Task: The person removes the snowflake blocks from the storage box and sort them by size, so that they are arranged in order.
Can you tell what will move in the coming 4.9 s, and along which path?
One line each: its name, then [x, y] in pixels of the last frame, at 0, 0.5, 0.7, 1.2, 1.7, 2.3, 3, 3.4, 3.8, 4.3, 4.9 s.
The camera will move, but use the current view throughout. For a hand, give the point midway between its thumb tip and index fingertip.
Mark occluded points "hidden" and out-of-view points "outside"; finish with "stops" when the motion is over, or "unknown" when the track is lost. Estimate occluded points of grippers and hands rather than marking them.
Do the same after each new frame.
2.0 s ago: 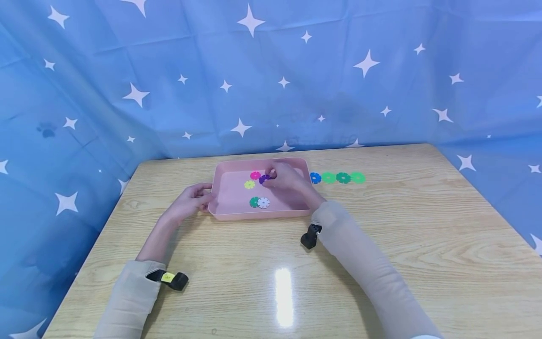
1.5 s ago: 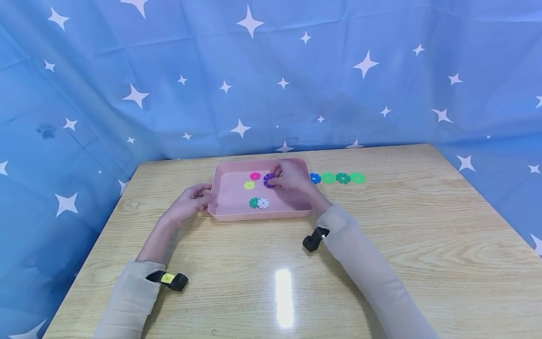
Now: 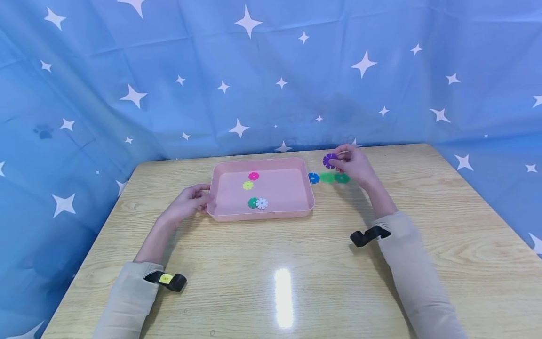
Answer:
purple snowflake block: [330, 161] [354, 165] [361, 167] [372, 173] stops
right hand: [342, 157] [366, 162] [373, 164] [383, 170] [383, 173] [384, 170] [360, 164] [339, 165] [318, 166] [292, 176] [272, 195]

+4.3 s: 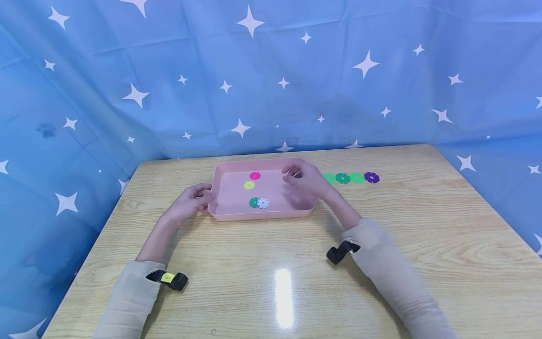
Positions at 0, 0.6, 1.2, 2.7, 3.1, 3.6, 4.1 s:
white snowflake block: [263, 202] [263, 202] [264, 203] [308, 171] [333, 167] [365, 164] [381, 171]
right hand: [293, 176] [274, 194] [274, 203] [318, 170] [344, 166] [377, 163] [394, 170]

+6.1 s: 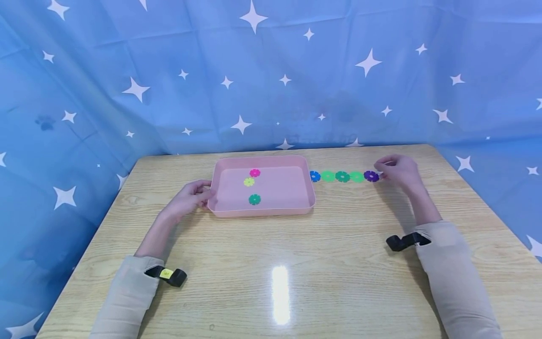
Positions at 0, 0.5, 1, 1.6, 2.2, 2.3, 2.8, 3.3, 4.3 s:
small dark green snowflake block: [254, 200] [254, 200] [254, 200] [254, 200] [254, 200] [254, 200] [254, 200] [255, 201] [269, 190]
right hand: [387, 165] [357, 163] [321, 172] [291, 186] [269, 195] [267, 196] [263, 198] [266, 201] [280, 193]

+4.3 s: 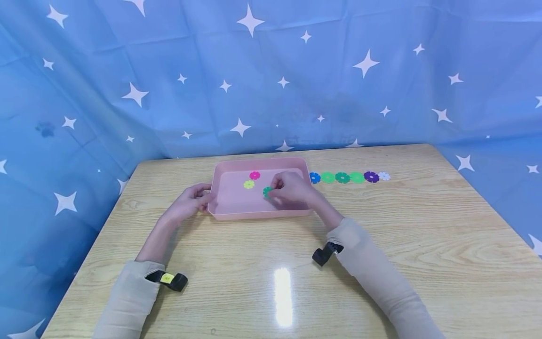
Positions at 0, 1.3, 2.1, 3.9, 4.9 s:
small dark green snowflake block: [268, 192] [337, 166] [377, 167] [395, 176] hidden
right hand: [280, 194] [348, 166] [391, 166] [411, 176] [391, 167]

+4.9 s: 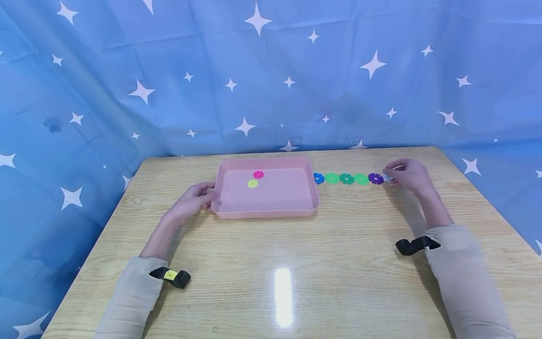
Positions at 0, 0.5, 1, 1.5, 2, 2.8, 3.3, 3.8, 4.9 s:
yellow snowflake block: [252, 184] [252, 184] [252, 184] [252, 184] [252, 184] [252, 183] [254, 186] [258, 186] [296, 168]
right hand: [396, 169] [364, 166] [327, 167] [294, 177] [280, 182] [264, 184] [264, 186] [270, 185] [308, 167]

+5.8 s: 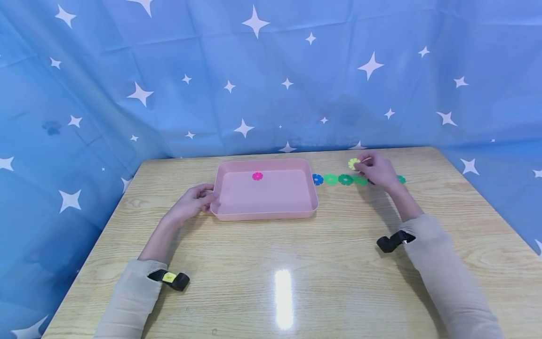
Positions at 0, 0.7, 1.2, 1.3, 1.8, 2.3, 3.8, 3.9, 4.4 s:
yellow snowflake block: [354, 164] [396, 168] [411, 176] stops
right hand: [366, 164] [410, 165] [427, 175] [428, 176] [427, 177] [417, 168] [300, 172] [295, 174] [272, 180]

